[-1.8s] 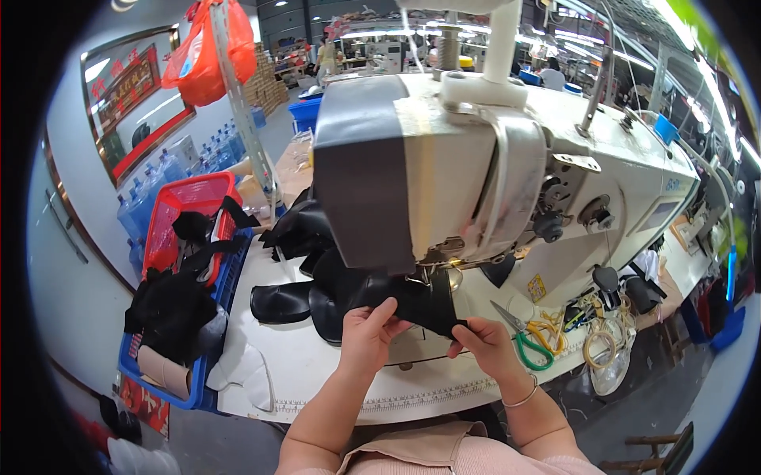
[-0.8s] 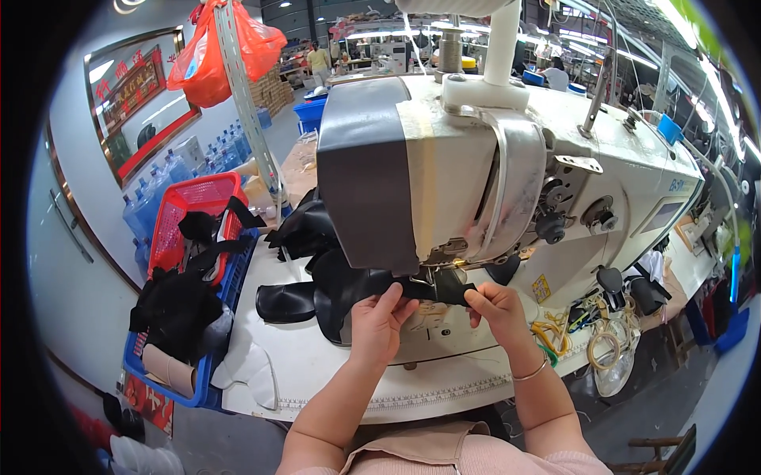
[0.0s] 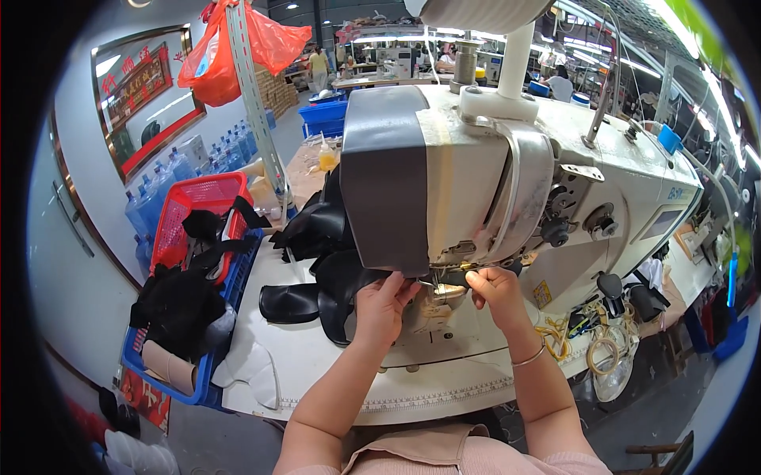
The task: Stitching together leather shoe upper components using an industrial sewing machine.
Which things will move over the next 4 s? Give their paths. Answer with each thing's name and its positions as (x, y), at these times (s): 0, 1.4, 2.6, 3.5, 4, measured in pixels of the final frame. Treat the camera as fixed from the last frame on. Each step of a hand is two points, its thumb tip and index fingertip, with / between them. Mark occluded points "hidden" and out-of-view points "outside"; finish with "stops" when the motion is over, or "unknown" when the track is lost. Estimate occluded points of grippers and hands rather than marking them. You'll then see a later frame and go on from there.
black leather shoe upper: (347, 285) (346, 150) (341, 223) stops
black leather shoe upper: (182, 309) (182, 309) (182, 309) (298, 303) (410, 366)
left hand: (397, 272)/(403, 265) (365, 119)/(359, 96) (170, 255)/(163, 245) (220, 302)/(223, 286) (298, 381)/(321, 324)
right hand: (469, 276)/(475, 294) (454, 155)/(449, 157) (506, 329)/(504, 325) (399, 398)/(413, 356) (475, 370)/(459, 355)

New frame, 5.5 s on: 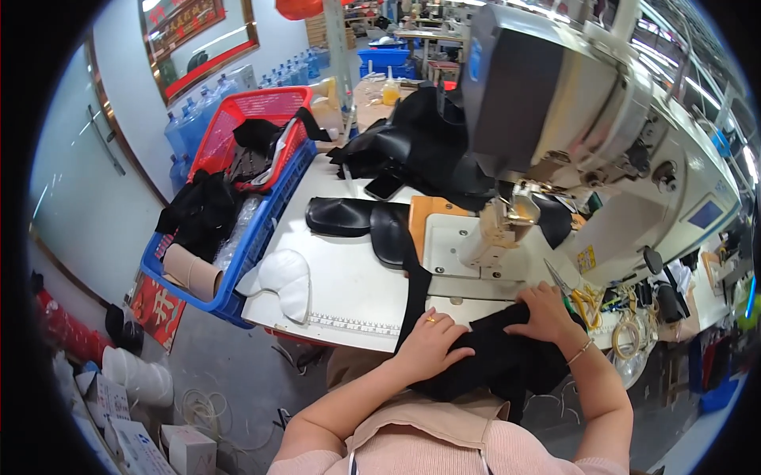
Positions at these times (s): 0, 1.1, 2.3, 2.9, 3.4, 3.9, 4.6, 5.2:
black leather shoe upper: (493, 350) (479, 330) stops
curved black leather piece: (391, 233) (380, 201) (228, 227) stops
curved black leather piece: (340, 216) (340, 216) (340, 216) (340, 216) (353, 212) (352, 214) (357, 197) (322, 260)
left hand: (470, 351)/(465, 331) (392, 238)/(385, 221) (233, 236)/(210, 241) (343, 215)/(328, 190) (376, 216)/(376, 200) (373, 235)/(372, 210) (344, 192)/(342, 187) (380, 312)/(388, 308)
right hand: (512, 329)/(522, 304) (492, 341)/(504, 307) (478, 347)/(484, 318) (476, 344)/(482, 316) (488, 369)/(493, 336) (482, 363)/(489, 333) (488, 361)/(491, 329) (397, 301)/(379, 295)

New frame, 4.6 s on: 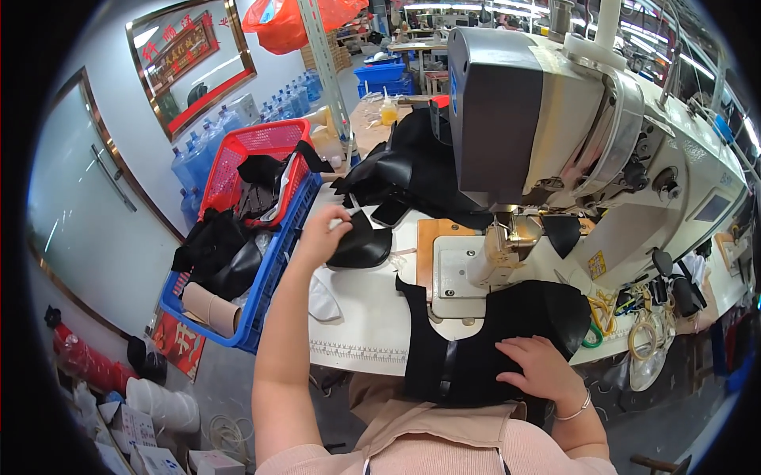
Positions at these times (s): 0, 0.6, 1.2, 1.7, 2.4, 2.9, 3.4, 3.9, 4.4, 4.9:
curved black leather piece: (357, 237) (322, 306) (312, 354) (405, 373) (299, 377) (453, 327) (462, 313) (503, 340) (484, 324) (495, 327)
stack of black leather pieces: (366, 253) (366, 253) (350, 261) stops
left hand: (348, 226)/(345, 221) (391, 342)/(398, 339) (343, 343)/(334, 328) (410, 364)/(408, 360) (244, 328)/(250, 319) (370, 286)/(370, 273) (451, 325)/(441, 298) (449, 354)/(473, 334) (446, 318)/(438, 311) (441, 323)/(432, 317)
right hand: (501, 378)/(502, 347) (406, 331)/(390, 325) (387, 261)/(391, 245) (424, 379)/(427, 370) (643, 378)/(654, 366) (477, 376)/(471, 326) (477, 332)/(479, 329) (484, 322)/(482, 304) (481, 336)/(481, 299) (486, 327)/(478, 312)

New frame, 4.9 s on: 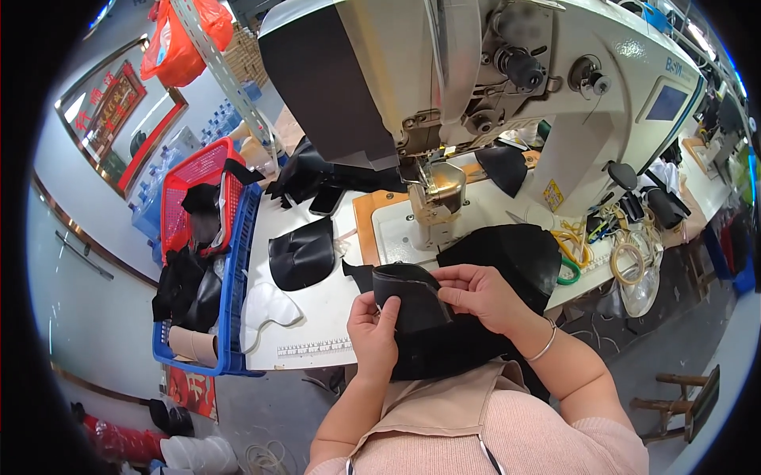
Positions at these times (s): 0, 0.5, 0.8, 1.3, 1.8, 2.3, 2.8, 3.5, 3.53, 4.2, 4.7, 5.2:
black leather shoe upper: (470, 335) (470, 335) (470, 335) (470, 335) (470, 335) (470, 335) (464, 320) (466, 337) (466, 338) (467, 335) (464, 235) (469, 231)
curved black leather piece: (410, 298) (415, 309) (417, 317) (430, 315) (402, 315) (340, 347) (396, 344) (405, 339) (405, 339) (407, 331) (405, 253) (402, 252)
left hand: (395, 299)/(385, 294) (396, 301)/(385, 287) (395, 295)/(391, 283) (393, 316)/(401, 278) (382, 317)/(390, 299) (319, 320)/(336, 328) (405, 315)/(407, 314) (420, 312)/(412, 309) (419, 312)/(411, 310) (430, 299)/(426, 294) (428, 212)/(423, 203) (431, 209)/(422, 182)
right hand: (440, 292)/(430, 278) (443, 303)/(436, 287) (447, 310)/(441, 296) (449, 306)/(454, 286) (422, 352)/(443, 325) (452, 320)/(439, 295) (458, 270)/(457, 258) (445, 298)/(437, 288) (445, 299)/(437, 289) (443, 291)/(441, 278) (465, 179)/(462, 168) (466, 187)/(456, 165)

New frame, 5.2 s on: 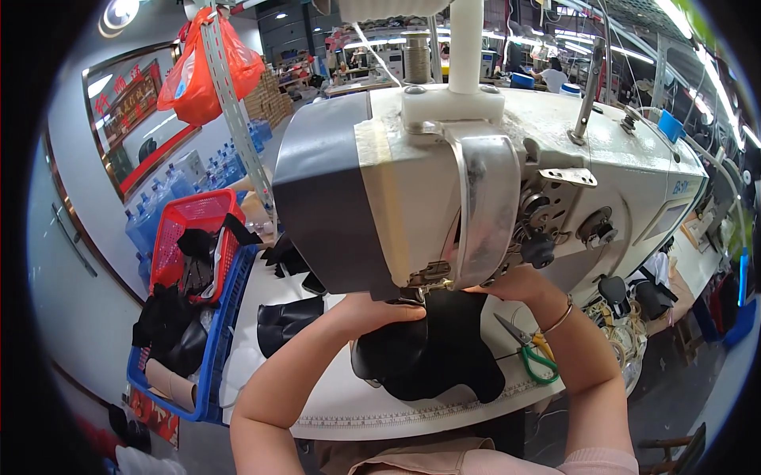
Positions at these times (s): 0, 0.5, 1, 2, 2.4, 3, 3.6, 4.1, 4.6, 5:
black leather shoe upper: (457, 347) (454, 347) (457, 347) (454, 344) (453, 360) (463, 369) (467, 363) (436, 359) (454, 368) (462, 366)
curved black leather piece: (390, 347) (389, 348) (390, 345) (389, 337) (393, 341) (398, 344) (400, 331) (387, 335) (388, 338) (392, 339)
left hand: (423, 313)/(418, 281) (422, 313)/(416, 283) (422, 312)/(418, 280) (394, 316)/(411, 308) (396, 329)/(410, 316) (410, 327)/(413, 324) (410, 327)/(399, 296) (394, 307)/(406, 306) (400, 315)/(410, 307) (407, 326)/(414, 308)
right hand: (459, 291)/(452, 266) (459, 285)/(448, 263) (462, 288)/(456, 262) (463, 373)/(439, 365) (471, 403)/(463, 389) (475, 412)/(473, 393) (471, 418)/(476, 383) (510, 347)/(453, 358) (502, 373)/(503, 352) (510, 373)/(511, 352)

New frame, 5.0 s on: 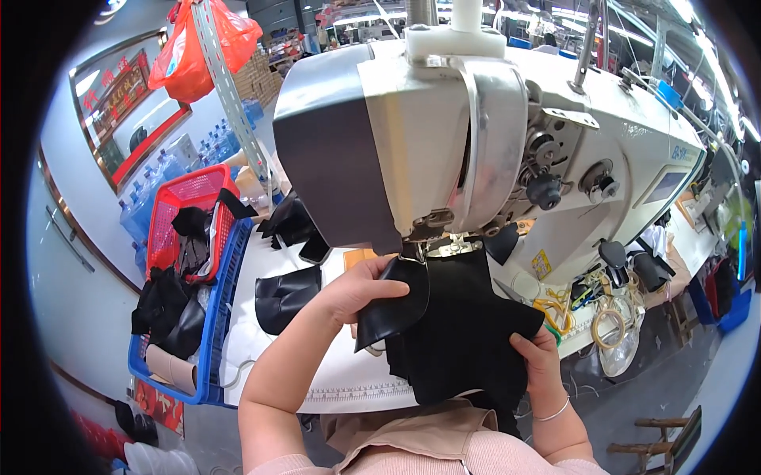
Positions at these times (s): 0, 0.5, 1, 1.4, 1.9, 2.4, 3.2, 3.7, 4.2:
black leather shoe upper: (464, 330) (470, 318) (472, 316) (476, 302) (478, 291) (472, 293) (466, 287) (461, 294) (461, 293)
left hand: (407, 288)/(414, 271) (403, 268)/(406, 256) (397, 260)/(404, 257) (396, 258)/(401, 249) (393, 247)/(399, 243) (402, 274)/(405, 258) (401, 281)/(404, 264) (403, 288)/(403, 280) (409, 293)/(407, 279)
right hand: (512, 338)/(512, 317) (521, 305)/(518, 288) (524, 291)/(519, 271) (522, 267)/(513, 254) (514, 234)/(505, 228) (538, 297)/(505, 278) (452, 313)/(459, 280) (455, 303)/(460, 278) (455, 302)/(462, 281)

